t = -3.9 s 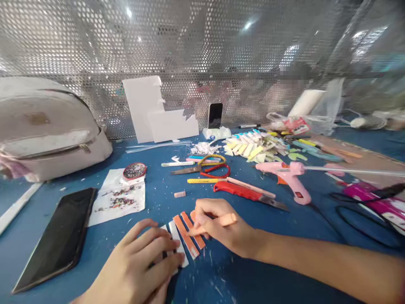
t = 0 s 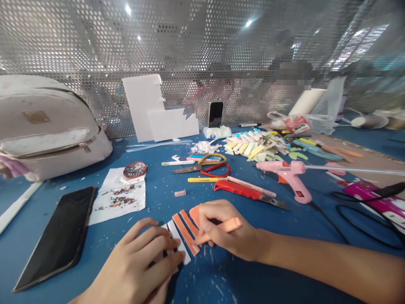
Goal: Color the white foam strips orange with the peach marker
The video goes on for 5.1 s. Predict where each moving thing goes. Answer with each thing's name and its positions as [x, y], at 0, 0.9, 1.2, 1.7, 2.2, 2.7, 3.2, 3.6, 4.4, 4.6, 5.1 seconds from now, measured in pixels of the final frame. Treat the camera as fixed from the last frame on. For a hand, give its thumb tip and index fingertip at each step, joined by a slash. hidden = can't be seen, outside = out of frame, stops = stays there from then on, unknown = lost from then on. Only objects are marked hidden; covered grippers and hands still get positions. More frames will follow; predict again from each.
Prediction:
right hand: [199, 220]/[215, 239] [200, 218]/[220, 238] [200, 216]/[218, 241] [202, 216]/[222, 240] [201, 215]/[222, 239] [201, 215]/[221, 239] [200, 220]/[217, 245] [202, 218]/[222, 242] [199, 211]/[216, 231] [200, 211]/[216, 230] [198, 209]/[210, 228]

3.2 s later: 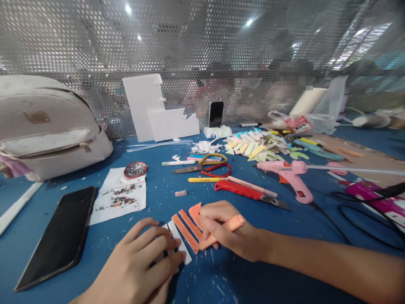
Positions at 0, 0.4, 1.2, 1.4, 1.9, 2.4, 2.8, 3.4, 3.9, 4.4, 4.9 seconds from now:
peach marker: [222, 232] [222, 231] [220, 228] [219, 225] [217, 223] [222, 227] [221, 227] [224, 234] [215, 226] [215, 226] [218, 224]
right hand: [201, 220]/[217, 245] [203, 217]/[223, 242] [199, 211]/[217, 231] [200, 211]/[216, 230] [198, 209]/[211, 228] [201, 210]/[217, 236] [201, 212]/[215, 240] [203, 219]/[220, 246] [197, 217]/[207, 228] [199, 212]/[213, 228] [199, 208]/[215, 226]

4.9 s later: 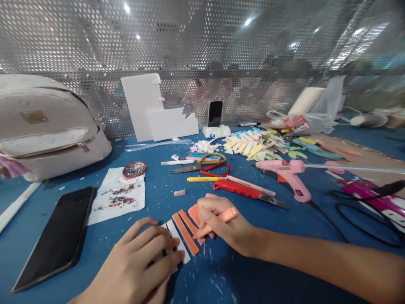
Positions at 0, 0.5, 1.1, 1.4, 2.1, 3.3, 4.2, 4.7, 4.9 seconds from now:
peach marker: [216, 223] [217, 222] [201, 205] [201, 213] [205, 223] [190, 206] [201, 215] [197, 209] [203, 220]
right hand: [198, 208]/[214, 225] [199, 205]/[216, 225] [183, 195]/[198, 207] [182, 203]/[200, 214] [184, 210]/[206, 222] [175, 195]/[190, 205] [183, 207]/[201, 216] [181, 199]/[196, 209] [184, 212]/[205, 222]

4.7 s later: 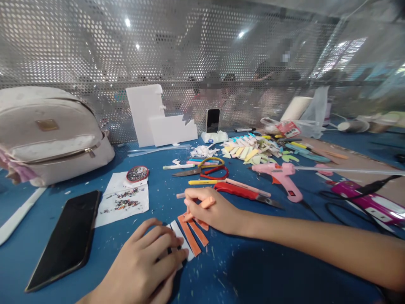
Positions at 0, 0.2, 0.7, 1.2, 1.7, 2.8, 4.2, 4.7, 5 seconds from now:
peach marker: [199, 209] [205, 219] [205, 214] [202, 210] [207, 214] [200, 208] [210, 213] [216, 215] [206, 206]
right hand: [184, 200]/[198, 209] [188, 212]/[207, 221] [188, 204]/[205, 215] [185, 201]/[201, 210] [190, 205]/[206, 215] [186, 202]/[200, 210] [194, 205]/[209, 213] [198, 207]/[214, 216] [191, 198]/[205, 206]

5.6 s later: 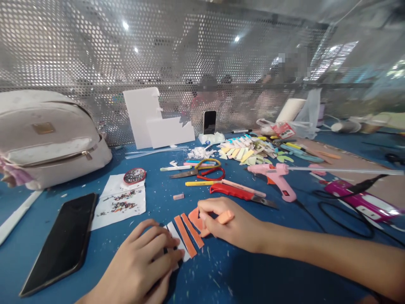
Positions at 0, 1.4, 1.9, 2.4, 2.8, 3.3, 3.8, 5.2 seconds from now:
peach marker: [216, 224] [195, 202] [186, 213] stops
right hand: [198, 214]/[217, 223] [173, 208]/[171, 202] [168, 206]/[189, 210] [169, 200]/[189, 206] [169, 202]/[189, 206] [173, 205]/[190, 208] [174, 205]/[192, 209] [168, 203]/[185, 211]

